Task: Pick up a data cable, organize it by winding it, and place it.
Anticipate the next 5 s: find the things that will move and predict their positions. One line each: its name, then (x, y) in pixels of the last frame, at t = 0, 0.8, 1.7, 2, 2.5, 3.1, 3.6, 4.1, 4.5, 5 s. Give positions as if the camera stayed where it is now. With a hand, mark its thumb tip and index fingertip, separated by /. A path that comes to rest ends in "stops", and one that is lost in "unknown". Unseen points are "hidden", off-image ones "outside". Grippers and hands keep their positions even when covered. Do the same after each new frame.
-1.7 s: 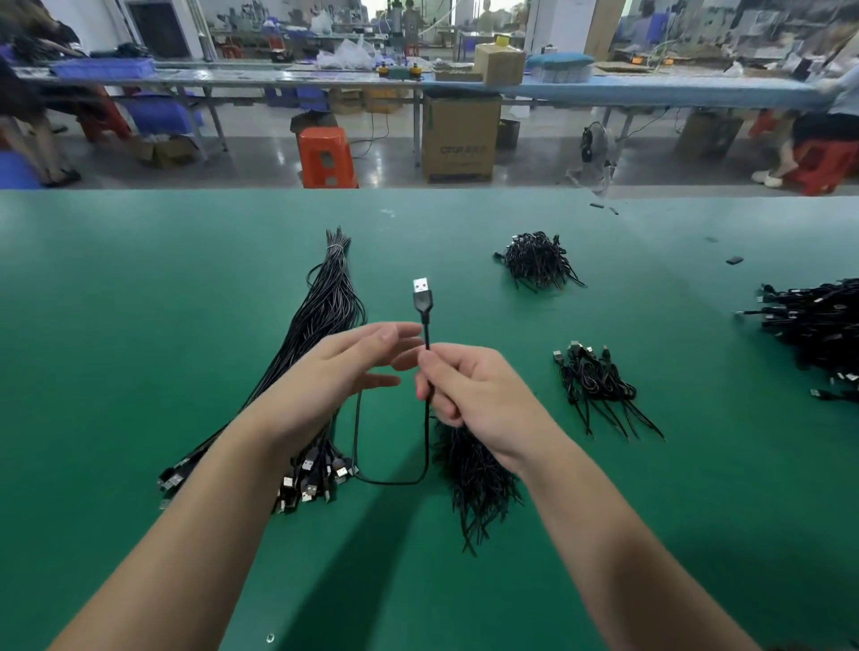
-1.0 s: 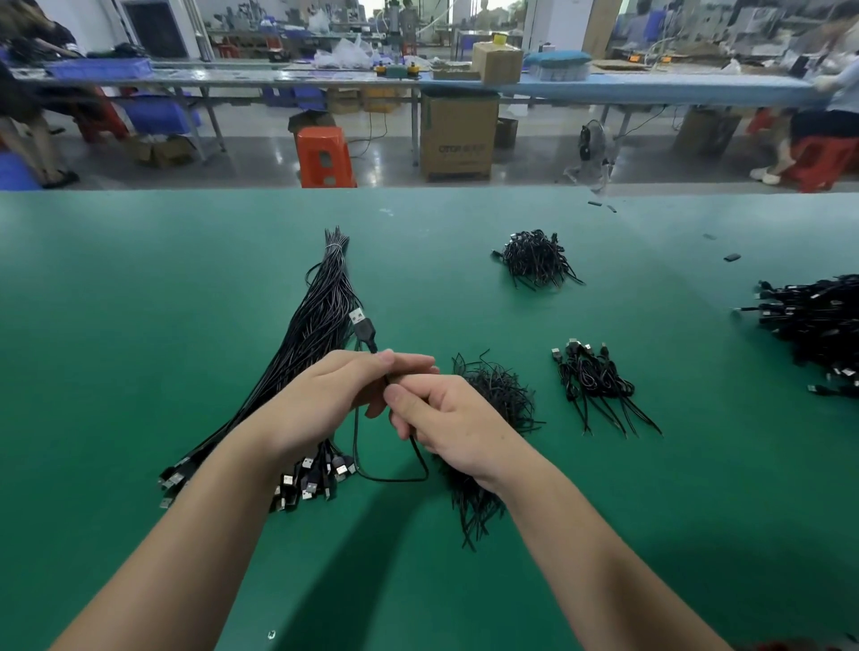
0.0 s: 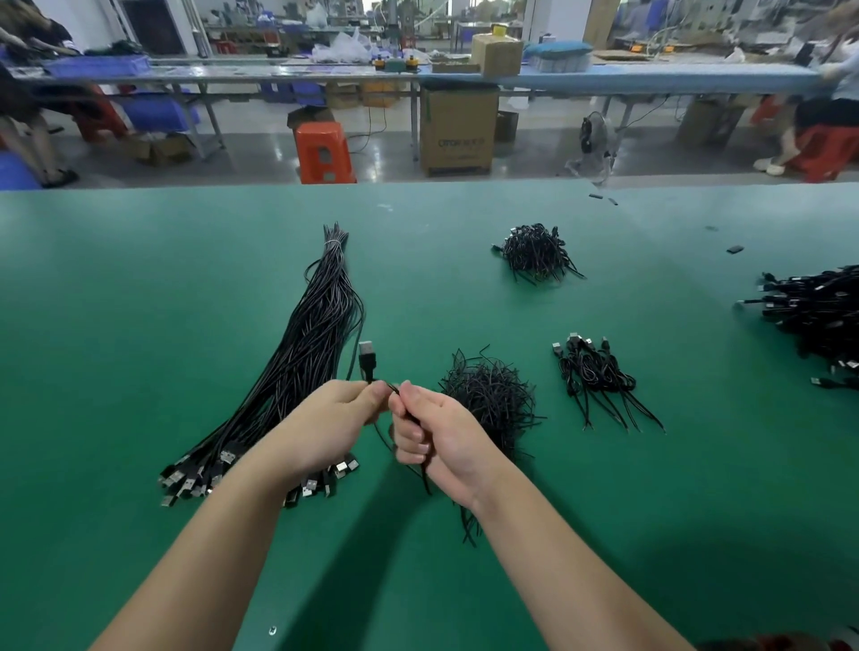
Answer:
black USB data cable: (395, 392) (385, 415) (388, 378) (374, 378) (396, 366) (367, 347) (360, 375) (401, 380) (419, 357) (391, 372)
left hand: (383, 383)/(393, 407) (374, 405)/(388, 448) (373, 350)/(405, 346) (324, 293)/(359, 294) (406, 388)/(383, 438) (347, 297)/(389, 297) (368, 316)/(392, 329) (417, 341)/(442, 373) (402, 343)/(401, 372) (418, 378)/(398, 386)
right hand: (397, 381)/(396, 412) (390, 401)/(394, 432) (400, 381)/(396, 413) (385, 380)/(387, 413) (410, 338)/(408, 371) (390, 359)/(389, 391) (376, 407)/(373, 382) (389, 406)/(404, 388) (403, 373)/(418, 370) (406, 396)/(409, 386)

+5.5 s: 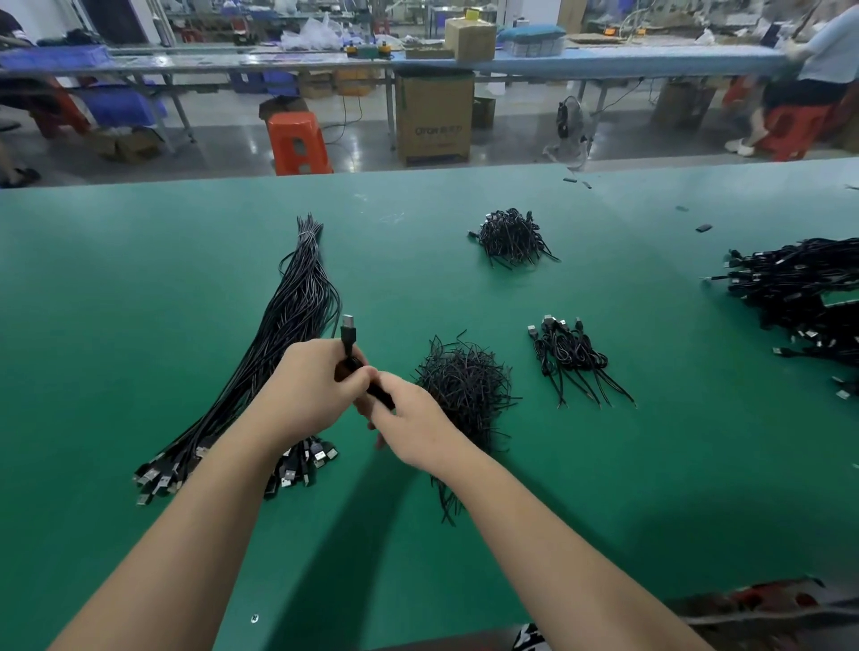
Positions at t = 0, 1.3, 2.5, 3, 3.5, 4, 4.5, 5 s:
black USB data cable: (372, 387) (442, 333) (435, 350) (389, 367) (396, 364) (384, 391) (371, 412) (386, 399)
black twist tie: hidden (401, 405) (376, 389) (399, 356) (399, 381) (391, 379) (384, 401) (388, 390)
left hand: (369, 367)/(366, 378) (401, 401)/(395, 407) (353, 405)/(357, 402) (383, 370)/(386, 378) (381, 381)/(385, 384) (381, 371)/(383, 381) (378, 395)/(378, 405) (382, 386)/(389, 397)
right hand: (360, 392)/(355, 398) (446, 344)/(440, 371) (438, 360)/(435, 387) (394, 378)/(386, 396) (401, 373)/(405, 400) (386, 386)/(392, 414) (372, 413)/(391, 422) (395, 411)/(400, 414)

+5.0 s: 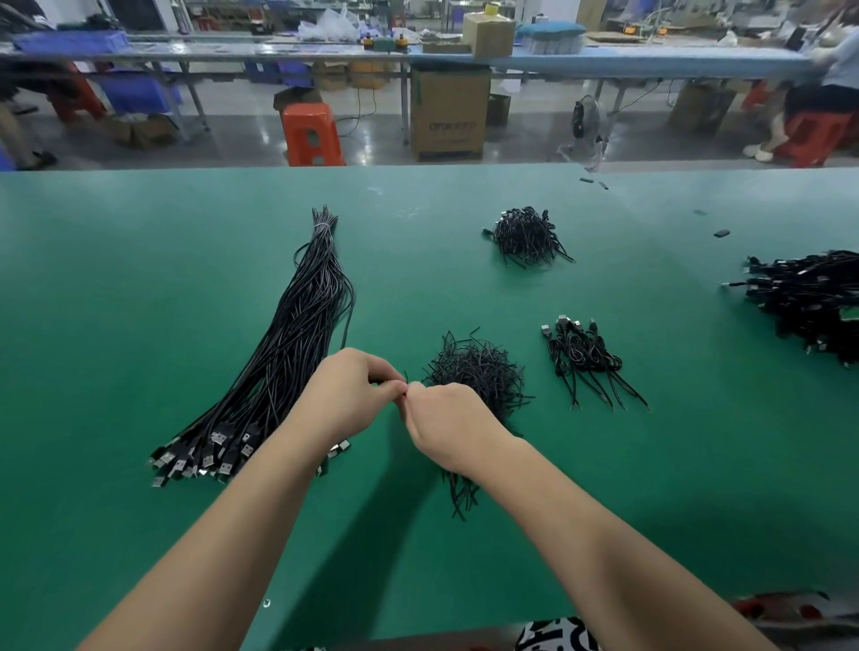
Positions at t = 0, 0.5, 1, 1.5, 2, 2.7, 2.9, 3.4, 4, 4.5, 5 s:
black USB data cable: (403, 392) (402, 397) (407, 382) (416, 380) (417, 387) (417, 391) (421, 390) (403, 381) (402, 355) (409, 383) (400, 368)
black twist tie: (405, 384) (402, 393) (404, 384) (411, 372) (409, 379) (409, 375) (408, 372) (401, 368) stops
left hand: (400, 379)/(407, 391) (393, 393)/(399, 397) (401, 376)/(394, 372) (405, 370)/(401, 368) (402, 379)/(398, 378) (381, 389)/(393, 387) (388, 377)/(394, 381) (371, 377)/(386, 379) (383, 365)/(385, 372) (381, 379)/(389, 383) (386, 364)/(386, 374)
right hand: (411, 405)/(416, 408) (422, 412)/(416, 410) (402, 397)/(393, 402) (413, 370)/(401, 385) (416, 367)/(403, 386) (407, 362)/(408, 354) (410, 365)/(401, 373) (403, 359)/(419, 399) (394, 368)/(393, 369) (400, 366)/(395, 362) (403, 365)/(401, 369)

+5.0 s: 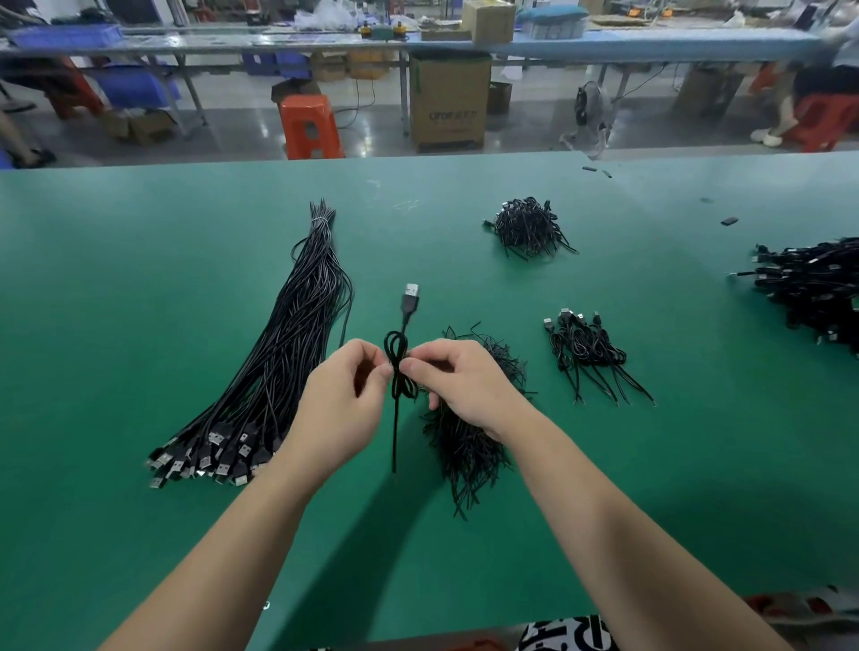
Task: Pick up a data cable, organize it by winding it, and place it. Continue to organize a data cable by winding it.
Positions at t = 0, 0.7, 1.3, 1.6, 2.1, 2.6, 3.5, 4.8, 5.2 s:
black USB data cable: (399, 366) (405, 372) (429, 365) (531, 334) (586, 340) hidden hidden hidden hidden
black twist tie: (396, 366) (404, 368) (430, 371) hidden hidden hidden hidden hidden hidden
left hand: (384, 363)/(384, 374) (391, 370)/(392, 370) (402, 368)/(387, 354) (371, 406)/(353, 383) (367, 415)/(353, 401) (367, 414)/(355, 400) (322, 401)/(330, 375) (337, 402)/(345, 374) (334, 378)/(343, 359)
right hand: (401, 364)/(399, 368) (405, 366)/(389, 378) (431, 377)/(431, 372) (527, 329)/(536, 344) (577, 334)/(602, 328) (533, 323)/(538, 326) (542, 386)/(532, 368) (542, 389)/(531, 372) (548, 378)/(536, 352)

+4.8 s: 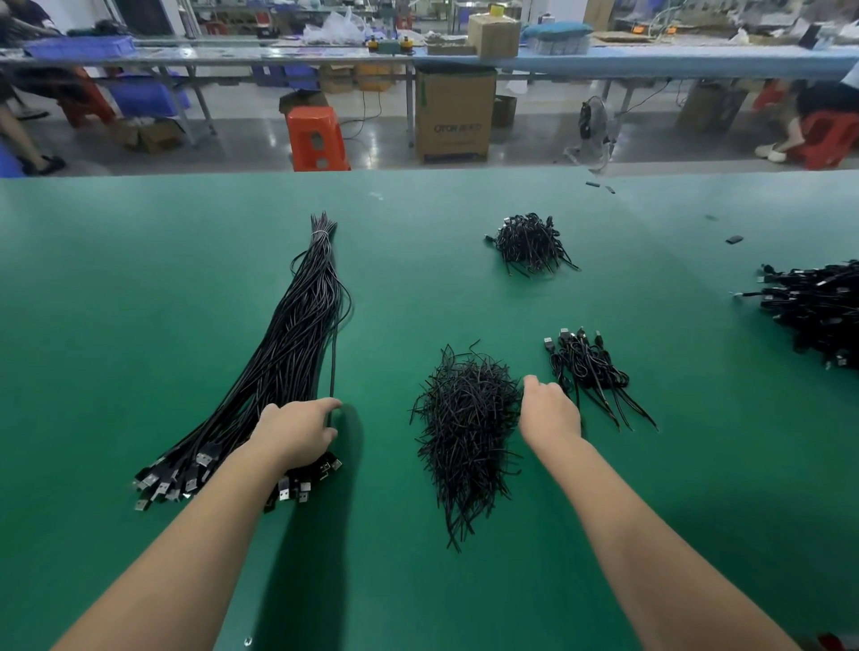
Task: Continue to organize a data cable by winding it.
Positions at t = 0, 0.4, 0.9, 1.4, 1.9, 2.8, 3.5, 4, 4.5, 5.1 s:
black USB data cable: (333, 369) (325, 364) (336, 363) (349, 348) (378, 398) (367, 410) (352, 412) (363, 429) (356, 415) (341, 432)
left hand: (330, 422)/(339, 392) (327, 399)/(337, 378) (331, 408)/(354, 404) (358, 390)/(376, 355) (378, 394)/(403, 369) (350, 360)/(387, 372) (340, 363)/(387, 367) (321, 401)/(341, 460) (351, 412)/(369, 442) (302, 348)/(326, 372)
right hand: (541, 412)/(530, 394) (547, 400)/(535, 372) (436, 378)/(421, 364) (369, 406)/(367, 349) (367, 367)/(354, 347) (363, 395)/(352, 420) (353, 419)/(349, 456) (376, 415)/(391, 437) (360, 406)/(364, 434) (373, 422)/(378, 449)

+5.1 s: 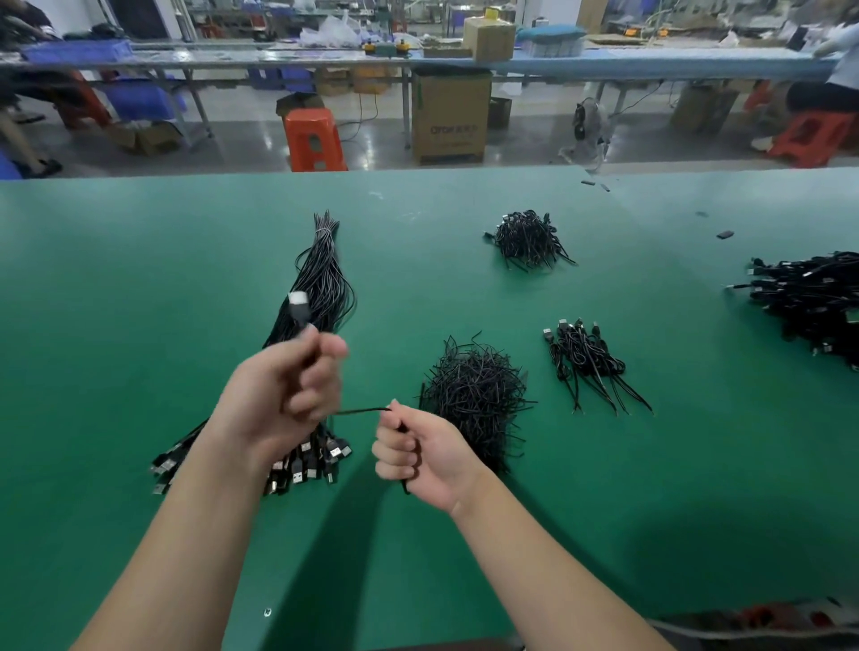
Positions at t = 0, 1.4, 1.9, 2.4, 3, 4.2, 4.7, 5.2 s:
black USB data cable: (356, 411) (353, 372) (375, 365) (354, 367) (330, 361) (349, 391) (369, 396) (382, 377)
left hand: (319, 331)/(343, 352) (321, 300)/(355, 315) (378, 376)/(381, 421) (361, 372)/(352, 416) (303, 314)/(344, 316) (346, 341)/(374, 358) (381, 356)/(412, 386) (359, 356)/(377, 380)
right hand: (384, 403)/(390, 427) (379, 372)/(373, 406) (384, 394)/(373, 387) (367, 357)/(374, 376) (363, 383)/(360, 404) (338, 407)/(349, 397) (354, 419)/(360, 385) (367, 400)/(386, 396)

